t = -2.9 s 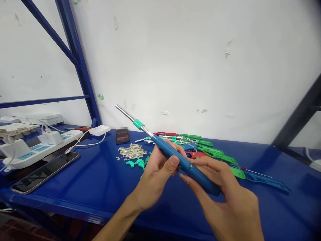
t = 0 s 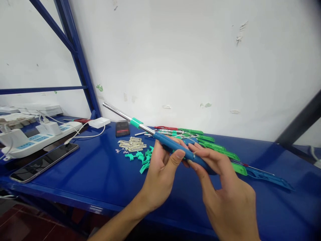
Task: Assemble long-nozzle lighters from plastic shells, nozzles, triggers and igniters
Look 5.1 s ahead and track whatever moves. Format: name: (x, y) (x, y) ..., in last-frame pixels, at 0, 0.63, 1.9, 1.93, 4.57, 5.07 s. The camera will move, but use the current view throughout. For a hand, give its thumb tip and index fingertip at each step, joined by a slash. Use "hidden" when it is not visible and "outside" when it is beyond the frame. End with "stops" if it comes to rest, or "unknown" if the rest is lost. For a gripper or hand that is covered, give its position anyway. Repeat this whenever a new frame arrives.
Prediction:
blue lighter body with metal nozzle: (172, 145) (173, 145) (181, 150) (181, 150) (198, 175) (199, 176)
blue lighter cover shell: (187, 154) (187, 156) (191, 163) (192, 163) (209, 199) (211, 201)
left hand: (186, 147)/(181, 147) (184, 147)/(182, 148) (192, 150)/(188, 149) (191, 150)/(188, 149) (209, 172)/(206, 180) (209, 174)/(207, 179)

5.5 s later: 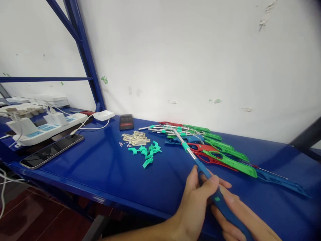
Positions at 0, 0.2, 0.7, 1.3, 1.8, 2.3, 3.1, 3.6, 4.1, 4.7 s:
blue lighter body with metal nozzle: (207, 175) (218, 185) (209, 190) (226, 204) (232, 208) (231, 208) (225, 205) (187, 172) (191, 176) (244, 218)
blue lighter cover shell: (222, 203) (239, 207) (238, 200) (232, 201) (236, 203) (236, 204) (232, 202) (247, 208) (264, 214) (246, 210)
left hand: (220, 173)/(216, 180) (218, 169)/(216, 178) (229, 215)/(231, 188) (211, 203)/(217, 197) (213, 207)/(215, 202) (213, 206)/(214, 200) (210, 199)/(214, 199) (235, 212)/(237, 211) (237, 213)/(241, 212) (235, 209)/(236, 201)

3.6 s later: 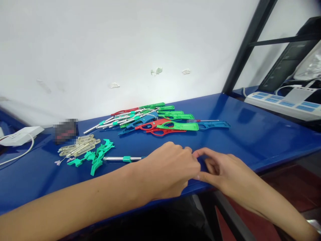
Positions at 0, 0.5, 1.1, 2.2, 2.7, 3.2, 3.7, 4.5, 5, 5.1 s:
blue lighter body with metal nozzle: (140, 159) (144, 160) (190, 172) (160, 169) (160, 165) (171, 165) (169, 165) (164, 163) (161, 167) (162, 167)
blue lighter cover shell: (192, 162) (203, 160) (192, 164) (192, 164) (187, 139) (154, 166) (152, 182) (152, 194) (144, 182) (146, 183)
left hand: (184, 171)/(185, 169) (186, 171)/(188, 168) (183, 169)/(185, 160) (186, 178)/(181, 165) (180, 143)/(186, 142) (146, 164)/(160, 161) (157, 171)/(166, 167) (156, 177)/(167, 164) (142, 167)/(154, 158) (145, 170)/(157, 157)
right hand: (194, 172)/(191, 161) (194, 173)/(196, 167) (193, 172)/(194, 162) (193, 171)/(194, 163) (191, 172)/(195, 163) (191, 172)/(195, 162) (194, 171)/(194, 152) (181, 171)/(179, 159) stops

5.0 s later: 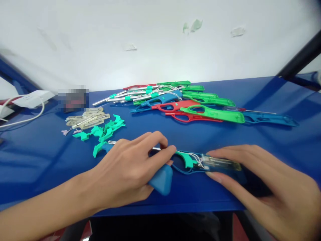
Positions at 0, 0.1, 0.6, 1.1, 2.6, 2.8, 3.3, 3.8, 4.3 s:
blue lighter body with metal nozzle: (181, 161) (182, 161) (183, 162) (185, 163) (190, 167) (190, 166) (190, 166) (192, 164) (193, 164)
blue lighter cover shell: (160, 178) (162, 180) (165, 184) (166, 186) (176, 187) (175, 188) (173, 188) (180, 209) (181, 212)
left hand: (158, 157)/(175, 149) (161, 162)/(179, 149) (168, 167)/(181, 153) (179, 172)/(182, 155) (181, 162)/(180, 164) (178, 163)/(182, 162) (178, 168)/(186, 158) (181, 178)/(200, 172) (179, 179)/(202, 173)
right hand: (214, 173)/(210, 159) (214, 174)/(210, 159) (213, 174)/(209, 159) (213, 178)/(209, 160) (214, 180)/(208, 166) (214, 179)/(209, 165) (214, 180)/(209, 166) (214, 179)/(209, 166) (216, 178)/(210, 165)

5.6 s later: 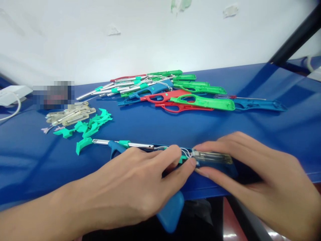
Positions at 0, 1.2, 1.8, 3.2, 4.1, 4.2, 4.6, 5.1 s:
blue lighter cover shell: (168, 208) (167, 206) (168, 203) (169, 202) (171, 192) (172, 191) (171, 190) (169, 192)
left hand: (174, 172)/(187, 166) (168, 168)/(184, 165) (167, 167)/(186, 162) (167, 169)/(186, 161) (155, 174)/(191, 162) (156, 174)/(191, 163) (152, 172)/(190, 164) (154, 171)/(186, 164)

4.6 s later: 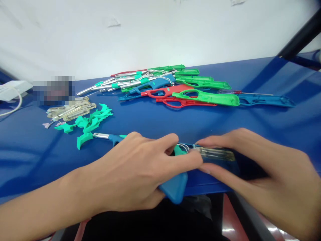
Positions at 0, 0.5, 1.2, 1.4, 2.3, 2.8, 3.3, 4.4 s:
blue lighter body with metal nozzle: (181, 149) (180, 150) (171, 147) (171, 146) (169, 148) (168, 148) (198, 149) (188, 149)
blue lighter cover shell: (172, 185) (170, 187) (148, 169) (148, 165) (130, 158) (138, 174) (171, 146) (154, 150)
left hand: (153, 167)/(191, 159) (155, 166)/(187, 159) (157, 169)/(155, 164) (155, 164)/(159, 160) (133, 166)/(145, 152) (142, 186)/(143, 161) (182, 160)/(174, 137) (180, 160)/(163, 129)

